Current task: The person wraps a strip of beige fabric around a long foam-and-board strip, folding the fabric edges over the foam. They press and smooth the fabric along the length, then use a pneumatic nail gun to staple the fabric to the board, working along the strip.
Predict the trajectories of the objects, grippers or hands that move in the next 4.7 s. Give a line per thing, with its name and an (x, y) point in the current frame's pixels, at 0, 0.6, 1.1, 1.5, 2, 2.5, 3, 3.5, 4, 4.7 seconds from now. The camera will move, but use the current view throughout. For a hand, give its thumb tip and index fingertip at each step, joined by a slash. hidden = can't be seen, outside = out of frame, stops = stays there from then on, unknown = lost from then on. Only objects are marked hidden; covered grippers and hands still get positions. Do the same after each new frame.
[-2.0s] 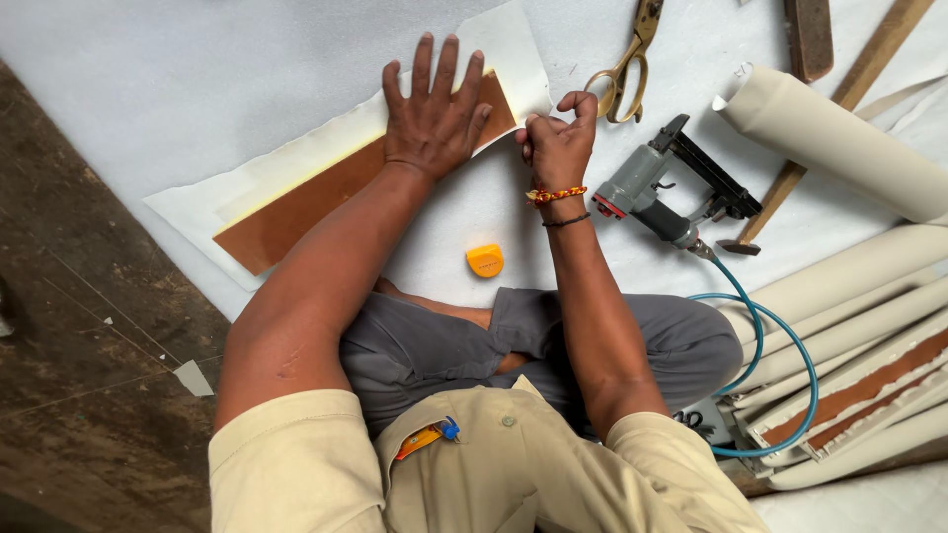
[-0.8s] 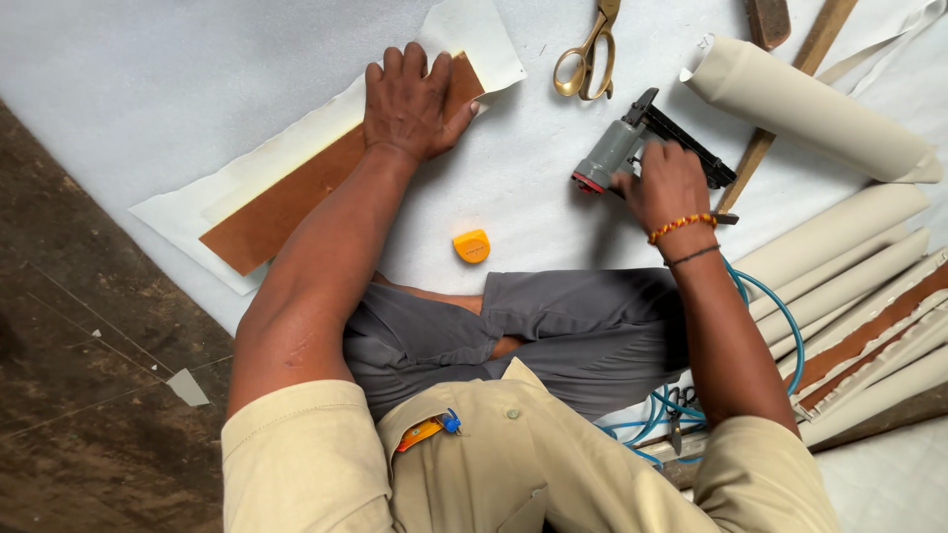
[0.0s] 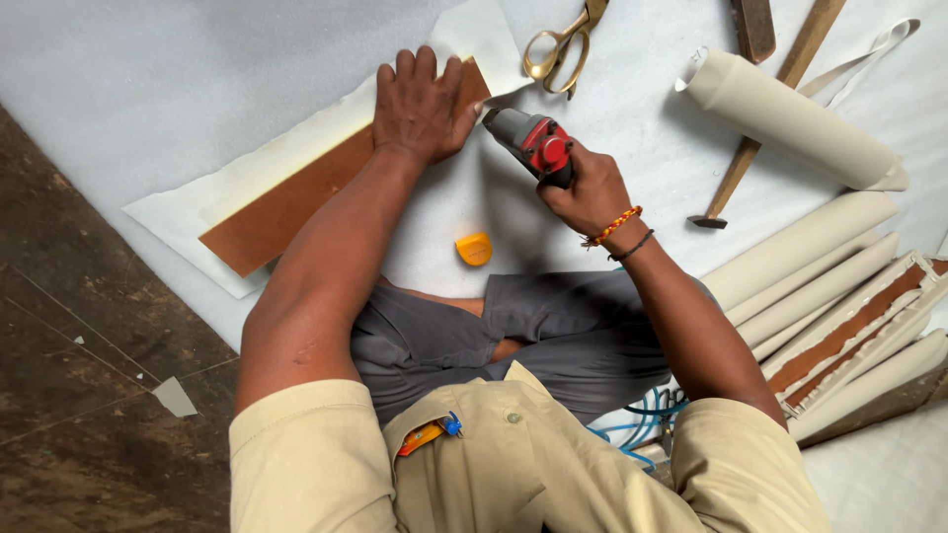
brown foam-backed board strip with beige fabric: (344, 164) (342, 155) (345, 155) (338, 148) (330, 150) (327, 151) (326, 160) stops
grey and red pneumatic nail gun with blue hose: (539, 148) (602, 144) (647, 147) (603, 109) (603, 109) (603, 109) (621, 145) (618, 139) (497, 77) (625, 109)
left hand: (477, 108)/(453, 56) (470, 96)/(447, 50) (456, 87)/(449, 67) (443, 82)/(439, 83) (437, 79)/(435, 75) (448, 65)/(441, 42) (439, 77)/(447, 60) (447, 79)/(449, 85) stops
right hand: (546, 182)/(550, 147) (602, 177)/(621, 143) (578, 121)/(579, 116) (455, 16)/(452, 6) (456, 33)/(462, 23) (469, 37)/(471, 44) (586, 194)/(624, 163) (610, 181)/(639, 159) (514, 109)/(522, 85) (618, 165)/(657, 119)

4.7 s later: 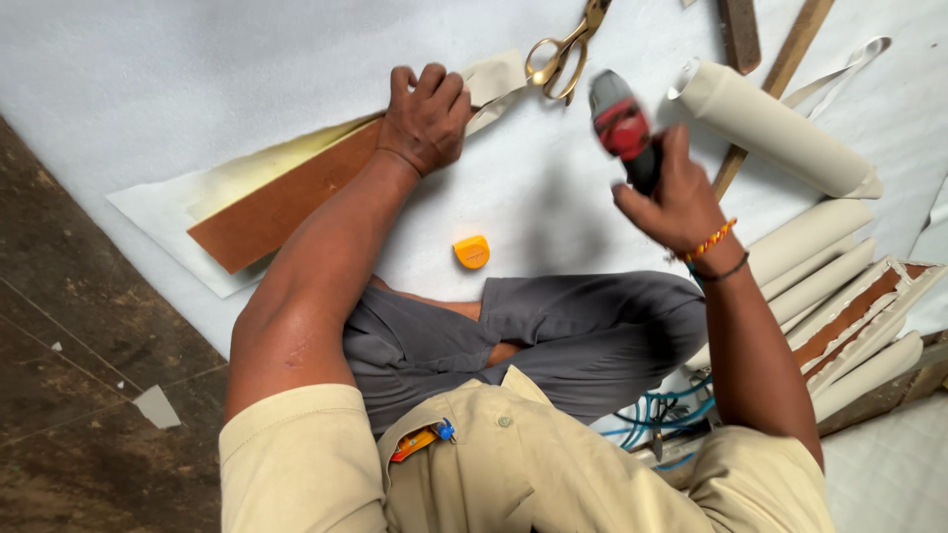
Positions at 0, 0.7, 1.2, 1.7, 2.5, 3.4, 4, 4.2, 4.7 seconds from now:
brown foam-backed board strip with beige fabric: (336, 176) (380, 119) (416, 82) (436, 89) (431, 92) (425, 106) stops
grey and red pneumatic nail gun with blue hose: (628, 133) (617, 202) stops
left hand: (457, 106)/(456, 104) (481, 57)/(463, 28) unknown
right hand: (619, 187)/(655, 144) (506, 230)/(510, 220) (397, 144)/(399, 134) (405, 174)/(398, 125) (405, 163)/(399, 106) (415, 227)/(429, 249) (400, 231)/(406, 238) (406, 229)/(413, 236) (413, 211)/(430, 232)

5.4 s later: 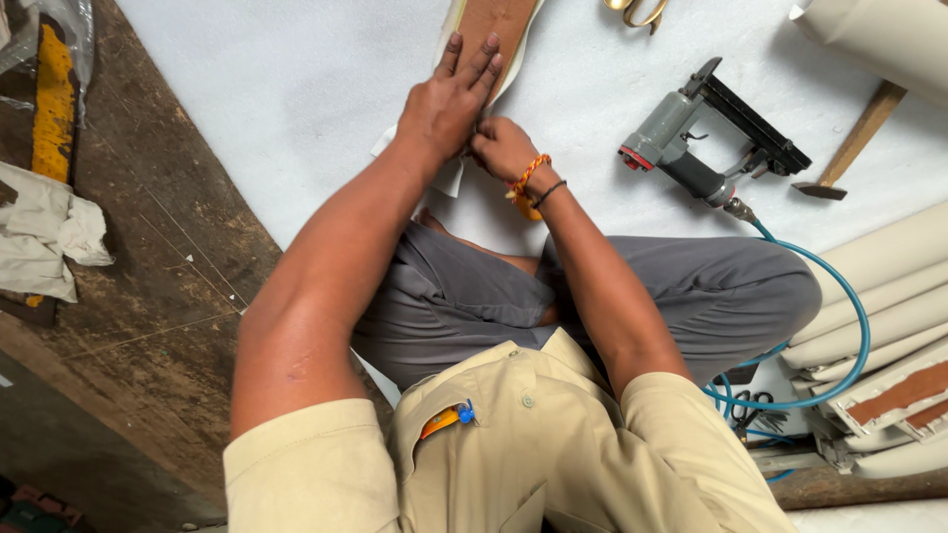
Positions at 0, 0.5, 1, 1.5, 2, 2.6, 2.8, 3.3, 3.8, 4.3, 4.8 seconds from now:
brown foam-backed board strip with beige fabric: (489, 30) (493, 19) (495, 16) (492, 23) (501, 17) (514, 3) (513, 1) (510, 6) outside outside outside
grey and red pneumatic nail gun with blue hose: (707, 136) (707, 136) (707, 136) (704, 127) (657, 136) (512, 167) (510, 167) (619, 141) (693, 144) stops
left hand: (464, 113)/(499, 50) (463, 166)/(496, 54) (457, 130)/(498, 47) (440, 150)/(501, 51) (442, 139)/(503, 49) (462, 126)/(513, 44) (459, 104)/(515, 43) (445, 123)/(510, 46) (448, 128)/(501, 46) (470, 73)/(500, 27) (521, 62)/outside
right hand: (471, 137)/(472, 152) (460, 132)/(462, 134) (465, 135)/(465, 146) (658, 166)/(698, 144) (654, 176)/(676, 148) (531, 189)/(532, 162) (530, 189)/(531, 163) (632, 173)/(641, 140) (577, 152)/(584, 148) (494, 102)/(497, 96) (531, 64)/(545, 48)

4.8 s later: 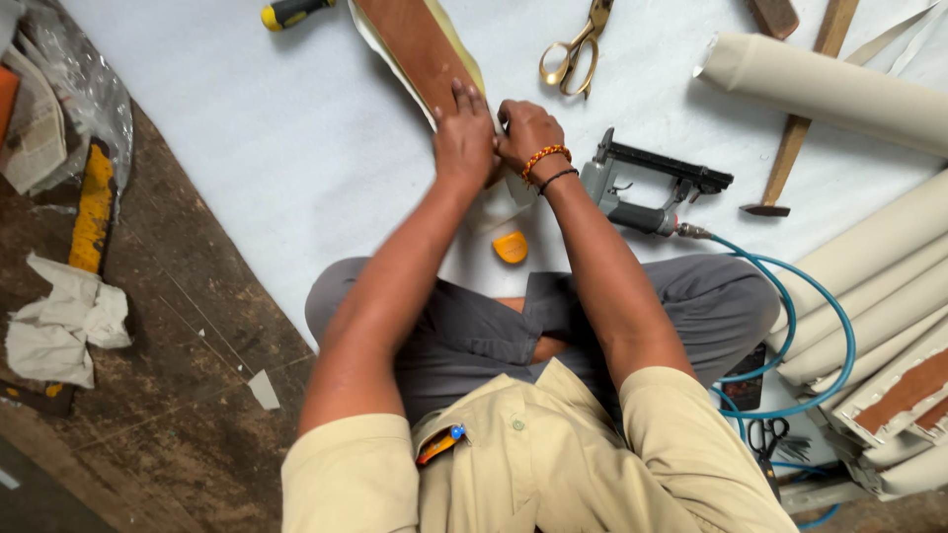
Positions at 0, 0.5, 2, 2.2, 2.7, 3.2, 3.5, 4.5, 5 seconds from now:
brown foam-backed board strip with beige fabric: (430, 67) (430, 66) (365, 111) (364, 112) (363, 112) (361, 118) (362, 118) (394, 152) (397, 152)
grey and red pneumatic nail gun with blue hose: (646, 184) (646, 184) (646, 184) (646, 184) (646, 184) (646, 184) (646, 184) (638, 183) (608, 147)
left hand: (486, 135)/(468, 80) (468, 121)/(466, 79) (488, 163)/(504, 130) (489, 161)/(505, 128) (501, 158)/(508, 126) (516, 169)/(507, 118) (512, 173)/(503, 150) (526, 116)/(508, 116) (529, 111)/(512, 112)
right hand: (495, 135)/(505, 122) (467, 204)/(475, 201) (510, 191)/(518, 191) (511, 188)/(520, 190) (511, 165)/(519, 155) (512, 153)/(524, 146) (516, 153)/(525, 147) (628, 226)/(635, 203) (620, 184)/(629, 153)

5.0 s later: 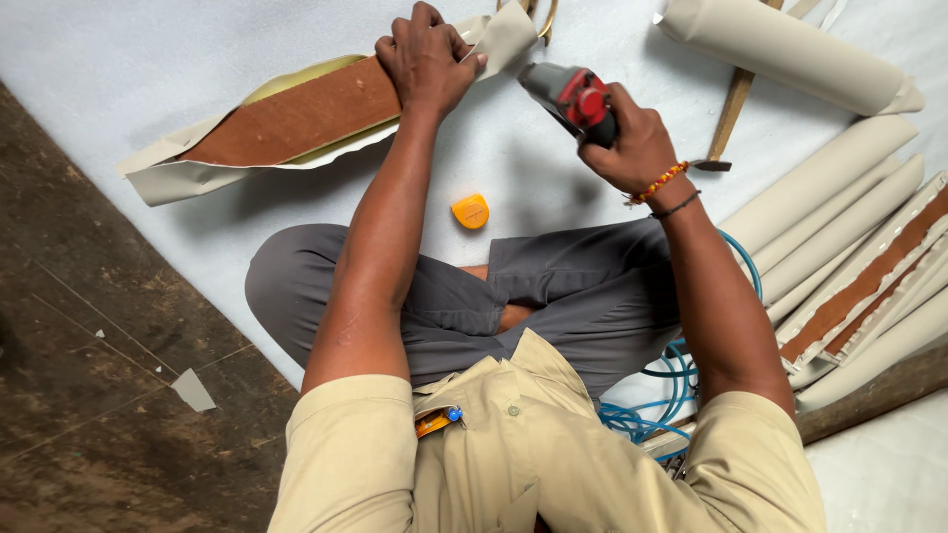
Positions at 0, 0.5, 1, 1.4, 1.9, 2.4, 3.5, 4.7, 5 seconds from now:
brown foam-backed board strip with beige fabric: (333, 107) (334, 109) (332, 106) (331, 103) (347, 87) (385, 101) outside (373, 69) (379, 59)
grey and red pneumatic nail gun with blue hose: (578, 102) (528, 89) (607, 118) (621, 134) (623, 144) stops
left hand: (484, 61)/(465, 62) (488, 58)/(468, 66) (483, 55)/(465, 61) (462, 43)/(445, 26) (321, 93)/(293, 46) (355, 134)/(334, 88) (394, 96)/(386, 45) (403, 110)/outside (410, 129)/(388, 9)
right hand: (587, 142)/(596, 109) (542, 130)/(544, 103) (621, 158)/(634, 118) (604, 188)/(614, 147) (483, 195)/(487, 179) (456, 189)/(463, 171) outside (396, 140)/(414, 89) (398, 131)/(421, 95)

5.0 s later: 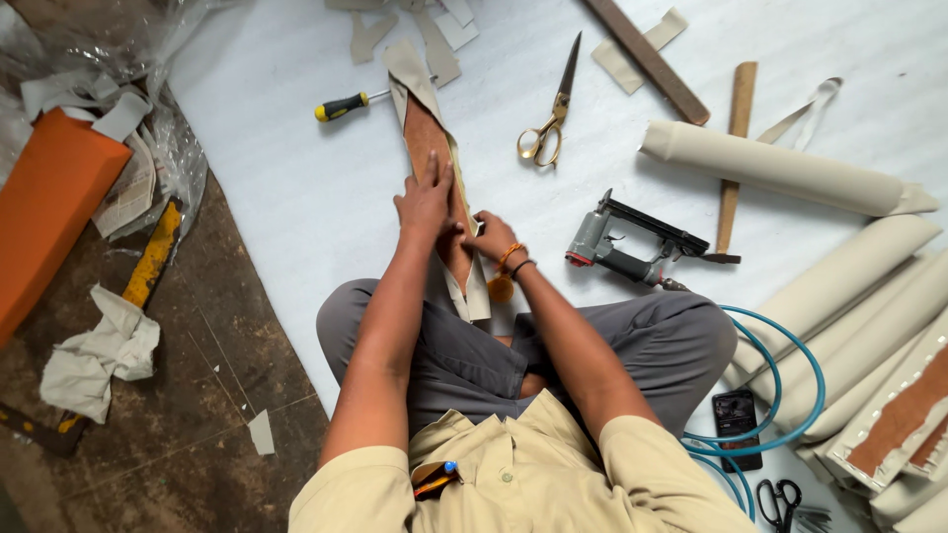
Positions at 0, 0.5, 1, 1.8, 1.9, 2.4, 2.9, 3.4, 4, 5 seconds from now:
grey and red pneumatic nail gun with blue hose: (630, 241) (630, 241) (630, 241) (630, 241) (630, 241) (630, 241) (631, 242) (517, 186) (490, 181) (536, 178)
left hand: (459, 231)/(449, 156) (464, 236)/(447, 160) (458, 245)/(447, 172) (460, 238)/(447, 166) (449, 231)/(448, 165) (457, 234)/(456, 182) stops
right hand: (448, 230)/(468, 209) (459, 175)/(462, 177) (468, 186)/(476, 190) (454, 192)/(462, 195) (454, 193)/(461, 196) (472, 222)/(485, 219) (618, 287)/(633, 264) (539, 203)/(533, 182) (515, 194)/(502, 176) (557, 203)/(556, 172)

